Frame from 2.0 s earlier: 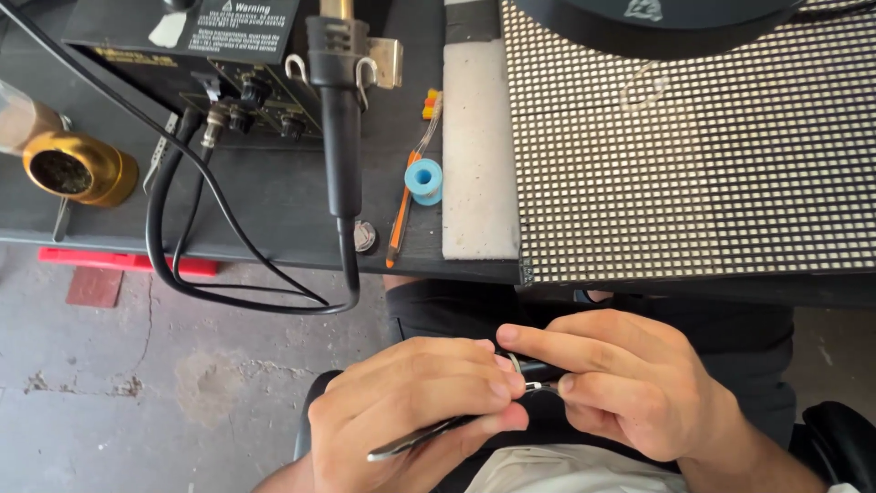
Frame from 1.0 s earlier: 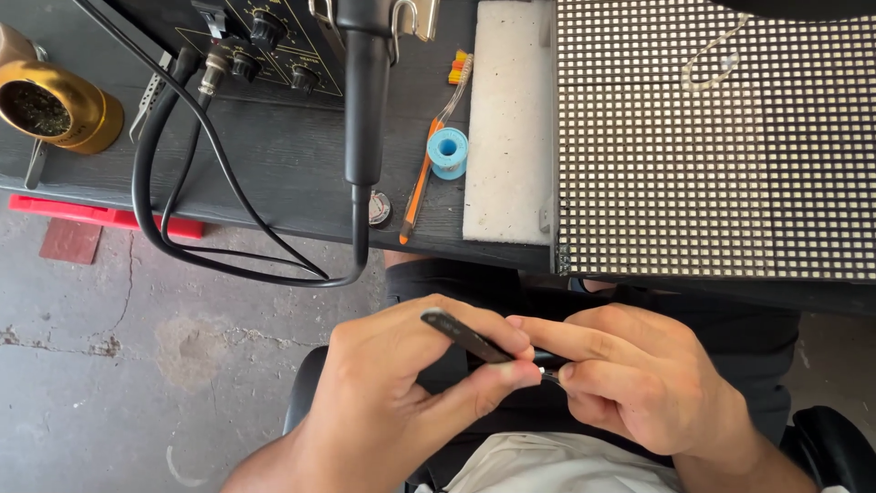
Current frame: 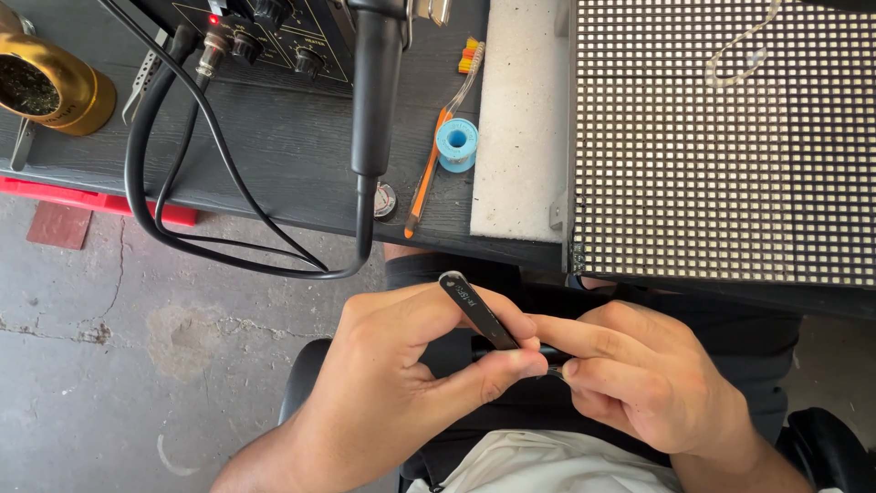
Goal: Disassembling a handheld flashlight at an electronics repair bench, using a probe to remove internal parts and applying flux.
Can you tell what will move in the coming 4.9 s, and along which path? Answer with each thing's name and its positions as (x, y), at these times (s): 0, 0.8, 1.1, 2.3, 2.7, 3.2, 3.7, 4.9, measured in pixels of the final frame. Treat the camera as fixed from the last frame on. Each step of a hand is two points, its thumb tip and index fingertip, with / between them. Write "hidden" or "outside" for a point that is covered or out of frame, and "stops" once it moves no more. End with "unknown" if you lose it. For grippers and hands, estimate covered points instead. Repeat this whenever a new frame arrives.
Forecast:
black curved tweezers: (494, 329) (497, 321) (499, 321) (506, 315) (506, 311) (499, 299) (428, 355) (422, 375)
small black flashlight: (553, 357) (543, 360) (492, 339) (501, 339) (502, 340) (537, 363) (573, 376) (558, 398)
left hand: (538, 354)/(528, 344) (541, 349)/(531, 327) (548, 349)/(538, 326) (550, 349)/(546, 322) (548, 351)/(543, 320) (536, 340)/(534, 310) (472, 378)/(469, 359) (459, 375)/(458, 366)
right hand: (562, 364)/(592, 383) (549, 368)/(549, 344) (556, 362)/(550, 342) (563, 373)/(554, 351) (563, 375)/(555, 354) (564, 374)/(553, 350) (566, 372)/(562, 365) (515, 370)/(513, 364)

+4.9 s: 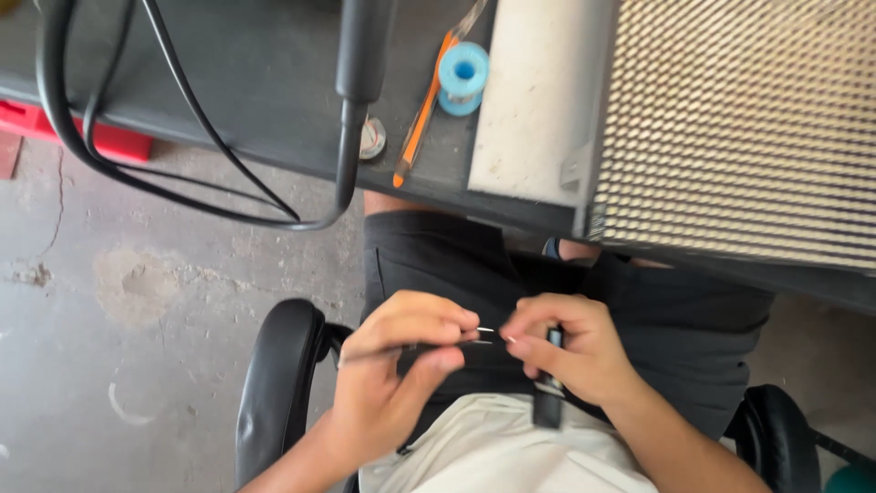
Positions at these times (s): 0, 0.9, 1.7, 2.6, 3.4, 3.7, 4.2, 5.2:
black curved tweezers: (413, 345) (739, 347) (704, 372) (735, 356) (731, 349) (732, 349) (706, 345) (701, 358)
small black flashlight: (552, 373) (777, 403) (770, 395) (771, 395) (764, 393) stops
tiny white LED chip: hidden (867, 310) (851, 313) (849, 313) (831, 308) (822, 310) (817, 311) (824, 313)
left hand: (455, 347)/(455, 337) (793, 377)/(871, 368) (816, 404)/outside (856, 411)/outside (800, 360)/(870, 368) (796, 364)/outside (779, 336)/(848, 352) (818, 353)/(841, 361)
right hand: (508, 342)/(506, 334) (814, 312)/(774, 306) (795, 318)/(777, 305) (786, 317)/(776, 308) (773, 315)/(774, 307) (766, 316)/(771, 305) (757, 313)/(768, 304) (775, 317)/(756, 313)

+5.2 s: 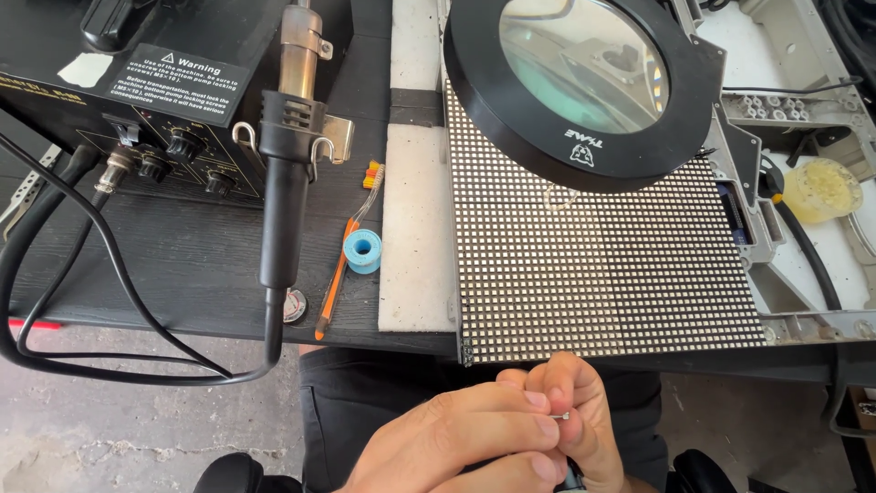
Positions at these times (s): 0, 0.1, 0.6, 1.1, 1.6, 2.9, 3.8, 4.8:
black curved tweezers: (482, 466) (481, 465) hidden hidden hidden hidden (419, 470) (387, 429)
small black flashlight: (571, 477) (570, 476) (571, 475) (568, 470) (566, 465) (551, 459) outside (449, 461)
tiny white LED chip: (565, 415) (565, 415) (563, 416) (561, 411) (560, 405) hidden (527, 460) (444, 445)
left hand: (529, 451)/(559, 450) (531, 455)/(559, 451) (489, 426)/(551, 408) (483, 419)/(545, 410) (510, 467)/(531, 399) (495, 434)/(545, 423) (476, 472)/(483, 465) (411, 445)/(413, 434)
right hand: (567, 415)/(560, 413) (566, 415)/(560, 413) (566, 417)/(555, 409) (563, 408)/(553, 406) (563, 403)/(552, 405) (548, 403)/(529, 411) (571, 437)/(528, 461) (463, 455)/(463, 445)

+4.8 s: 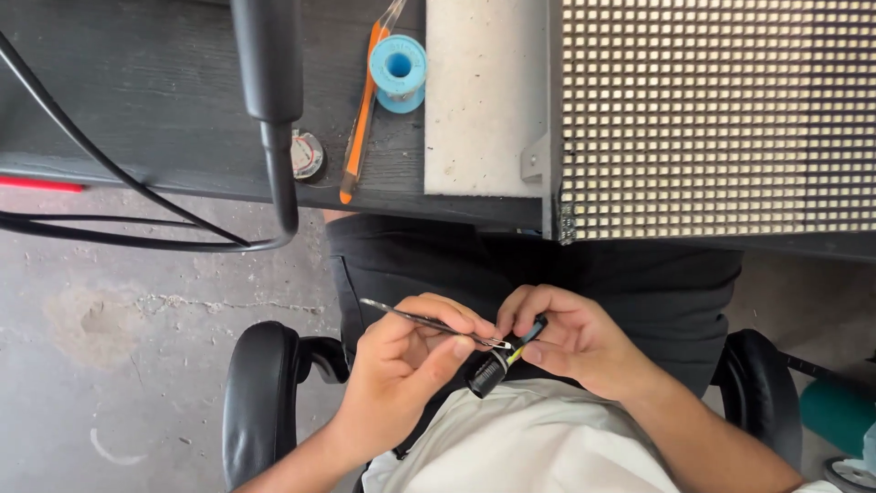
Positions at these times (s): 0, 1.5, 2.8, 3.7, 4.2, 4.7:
black curved tweezers: (434, 323) (489, 407) (470, 394) (429, 349) (436, 356) (439, 359)
small black flashlight: (506, 356) (532, 419) (528, 417) (518, 390) (510, 393) (507, 399)
tiny white LED chip: (508, 345) (508, 389) (495, 388) (505, 376) (504, 397) (498, 404)
left hand: (466, 343)/(468, 330) (501, 447)/(506, 439) (451, 456)/(474, 440) (459, 369)/(463, 357) (462, 382)/(468, 374) (461, 389)/(471, 379)
right hand: (526, 351)/(523, 338) (509, 395)/(504, 388) (502, 391)/(501, 387) (539, 377)/(535, 368) (539, 386)/(529, 382) (536, 390)/(528, 389)

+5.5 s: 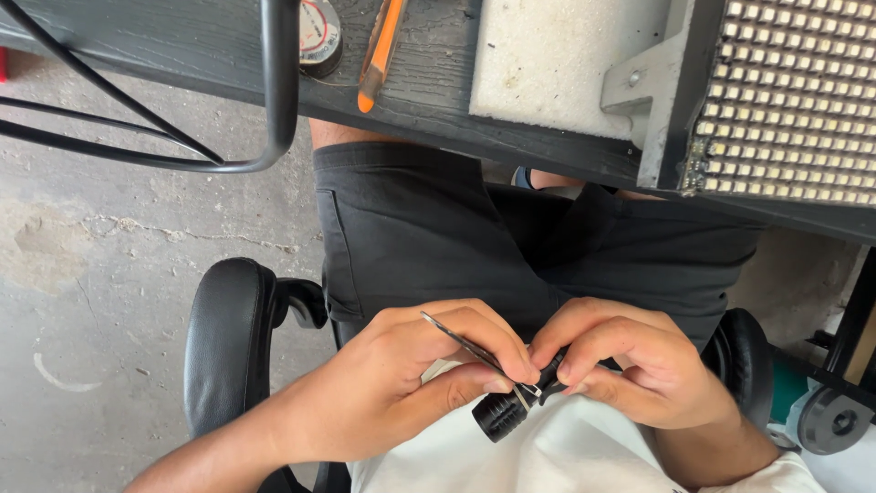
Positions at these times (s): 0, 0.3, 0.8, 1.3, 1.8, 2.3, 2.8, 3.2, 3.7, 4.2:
black curved tweezers: (480, 352) (481, 354) (479, 353) (480, 354) (479, 355) (472, 349) (413, 439) hidden hidden hidden
small black flashlight: (542, 382) (540, 381) (540, 381) (541, 378) (539, 377) (538, 376) (617, 403) outside outside outside
tiny white LED chip: (538, 392) (531, 391) (523, 392) (521, 390) (519, 390) (520, 390) (641, 439) outside hidden hidden
left hand: (504, 378)/(527, 373) (499, 377)/(522, 372) (494, 374)/(519, 374) (494, 372)/(513, 373) (492, 375)/(514, 372) (488, 371)/(513, 366) (456, 443)/(478, 435) unknown
right hand: (579, 379)/(564, 377) (571, 381)/(560, 376) (561, 384)/(552, 382) (561, 383)/(548, 382) (558, 385)/(547, 380) (556, 387)/(547, 381) (688, 448)/(683, 438) outside unknown

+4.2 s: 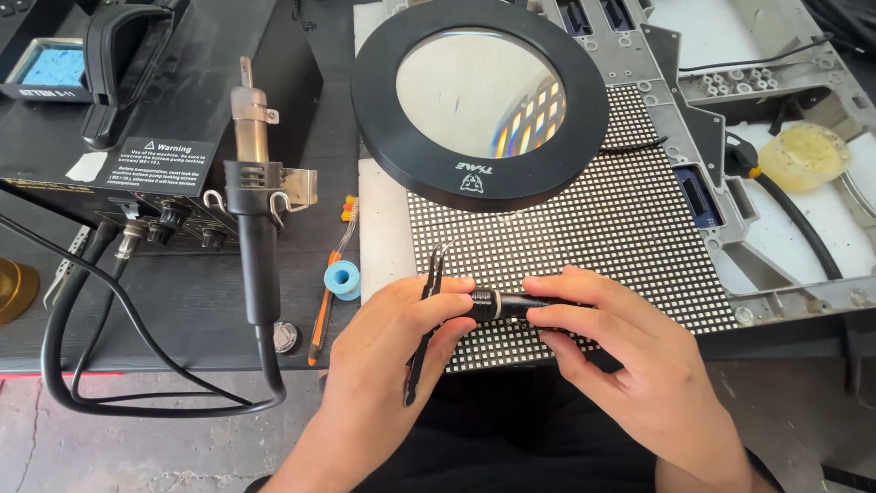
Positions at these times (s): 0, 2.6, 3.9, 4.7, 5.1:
black curved tweezers: (423, 329) hidden (486, 473) (539, 408) (542, 412)
small black flashlight: (512, 305) (523, 319) stops
round tub of yellow flux: (803, 157) (838, 162) (553, 395) stops
right hand: (545, 331)/(532, 316) (854, 191)/(857, 112) (535, 445)/(587, 356) (577, 400)/(593, 371) (580, 397)/(593, 371)

